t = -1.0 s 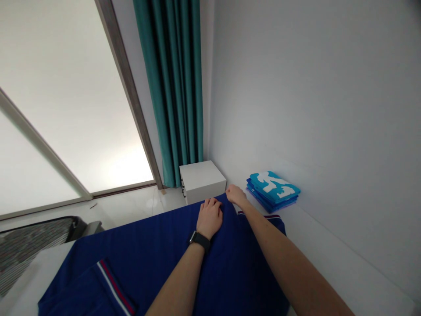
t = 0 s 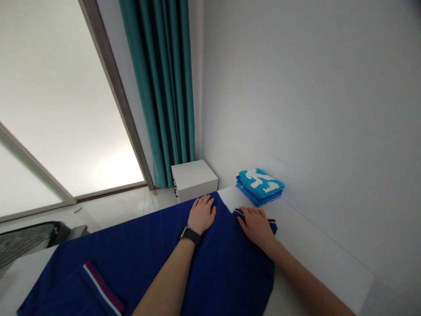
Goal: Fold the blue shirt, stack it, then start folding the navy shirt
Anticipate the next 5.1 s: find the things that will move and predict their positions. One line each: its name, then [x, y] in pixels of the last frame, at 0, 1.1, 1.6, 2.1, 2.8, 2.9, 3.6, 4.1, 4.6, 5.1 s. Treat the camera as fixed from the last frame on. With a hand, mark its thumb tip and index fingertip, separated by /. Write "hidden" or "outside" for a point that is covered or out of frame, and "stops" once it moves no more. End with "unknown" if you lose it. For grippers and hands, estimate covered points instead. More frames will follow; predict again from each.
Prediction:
navy polo shirt with striped cuffs: [155, 263] [155, 264] [156, 266] [156, 268] [158, 266] [159, 267] [159, 269] [157, 280] [153, 269] [152, 268]
left hand: [214, 206]/[215, 199] [221, 212]/[219, 201] [230, 219]/[229, 207] [231, 232]/[229, 217] [230, 232]/[228, 216] [230, 232]/[228, 216] [231, 231]/[230, 217] [210, 206]/[216, 210] [219, 218]/[217, 215] [208, 216]/[210, 212]
right hand: [239, 216]/[240, 211] [233, 224]/[234, 209] [234, 225]/[233, 210] [234, 225]/[234, 210] [281, 220]/[277, 220] [286, 225]/[285, 228] [280, 215]/[277, 210] [223, 264]/[212, 249] [239, 213]/[227, 208] [228, 211]/[227, 212]

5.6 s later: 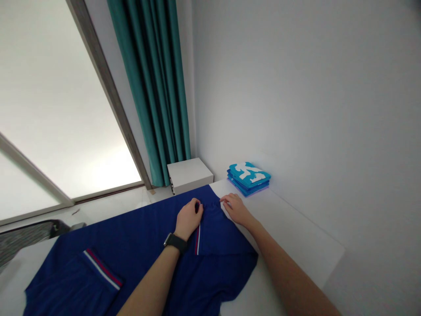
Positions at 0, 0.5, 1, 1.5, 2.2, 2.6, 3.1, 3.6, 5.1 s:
navy polo shirt with striped cuffs: [148, 253] [150, 253] [149, 255] [149, 256] [148, 256] [149, 256] [150, 263] [152, 264] [148, 279]
left hand: [201, 205]/[200, 205] [197, 205]/[201, 203] [195, 204]/[198, 203] [197, 204]/[199, 202] [198, 205]/[200, 200] [198, 205]/[199, 199] [193, 224]/[198, 219] [201, 249]/[206, 243] [219, 304]/[219, 312]
right hand: [226, 203]/[220, 203] [222, 206]/[218, 201] [223, 205]/[218, 203] [230, 221]/[223, 217] [252, 247]/[246, 248] [255, 253]/[246, 249] [249, 254]/[246, 243] [250, 253]/[246, 239] [254, 253]/[247, 246]

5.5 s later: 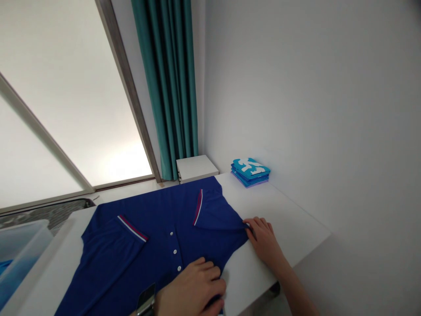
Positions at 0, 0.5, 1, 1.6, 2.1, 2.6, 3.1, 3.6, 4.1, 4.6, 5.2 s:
navy polo shirt with striped cuffs: [166, 239] [165, 241] [166, 241] [166, 241] [168, 248] [168, 248] [168, 242] [167, 239] [167, 240] [168, 236] [165, 232]
left hand: [220, 305]/[218, 300] [219, 267]/[226, 261] [218, 277]/[228, 267] [220, 259]/[224, 254] [192, 217]/[191, 224] [192, 220]/[192, 224] [195, 216]/[190, 224] [194, 217]/[191, 224] [192, 216]/[192, 221] [196, 187]/[197, 189] [202, 190]/[202, 191]
right hand: [249, 228]/[243, 224] [247, 229]/[243, 224] [249, 228]/[244, 224] [248, 229]/[244, 224] [248, 229]/[244, 224] [252, 232]/[247, 231] [250, 228]/[248, 232] [227, 194]/[220, 192] [222, 191]/[218, 189] [221, 194]/[217, 190] [225, 189]/[219, 186]

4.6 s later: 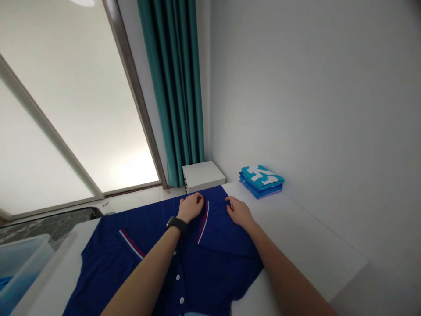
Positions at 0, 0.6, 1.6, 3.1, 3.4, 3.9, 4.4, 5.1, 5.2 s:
navy polo shirt with striped cuffs: [171, 255] [168, 249] [168, 249] [168, 249] [169, 249] [168, 247] [168, 247] [170, 254] [170, 256]
left hand: [202, 198]/[203, 200] [208, 202]/[208, 202] [209, 200]/[208, 202] [204, 199]/[205, 202] [207, 198]/[207, 199] [226, 196]/[224, 201] [229, 198]/[226, 202] [209, 201]/[208, 203] [205, 208]/[203, 212]
right hand: [229, 206]/[225, 201] [234, 201]/[227, 196] [234, 202]/[229, 199] [229, 245]/[227, 224] [229, 246]/[225, 225] [248, 250]/[241, 232] [255, 256]/[251, 258] stops

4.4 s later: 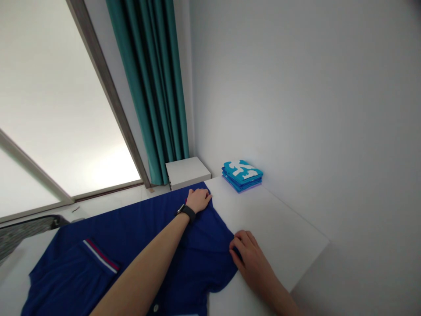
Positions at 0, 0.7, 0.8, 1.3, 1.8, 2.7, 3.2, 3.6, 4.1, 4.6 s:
navy polo shirt with striped cuffs: [143, 253] [146, 260] [146, 262] [149, 268] [148, 271] [147, 270] [147, 271] [148, 270] [146, 269] [149, 266]
left hand: [211, 195]/[208, 199] [191, 199]/[190, 202] [186, 207]/[184, 211] [181, 245]/[185, 241] [173, 240]/[177, 242] [179, 253]/[180, 249] [172, 246]/[172, 251] [179, 238]/[176, 243] [175, 237]/[180, 230] [175, 237]/[179, 228]
right hand: [235, 250]/[231, 252] [235, 253]/[229, 255] [235, 253]/[229, 255] [236, 253]/[228, 251] [236, 252]/[224, 238] [242, 256]/[235, 246] [239, 259]/[232, 257] [227, 232]/[221, 218] [213, 242]/[212, 221] [202, 201]/[200, 198]

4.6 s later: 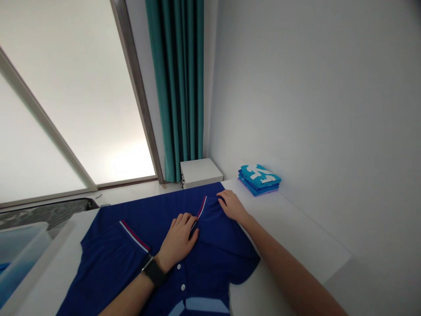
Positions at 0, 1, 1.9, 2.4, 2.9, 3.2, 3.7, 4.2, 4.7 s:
left hand: [196, 228]/[199, 222] [192, 224]/[195, 226] [189, 226]/[194, 230] [189, 226]/[194, 230] [189, 226]/[195, 228] [190, 225]/[194, 227] [202, 198]/[203, 196] [205, 193]/[202, 197] [218, 202]/[221, 193]
right hand: [220, 199]/[217, 196] [203, 198]/[205, 197] [208, 189]/[207, 191] [221, 197]/[221, 198] [227, 195]/[222, 193] [219, 209]/[215, 198] [220, 211]/[220, 196] [221, 209]/[222, 196] [228, 201]/[226, 190]

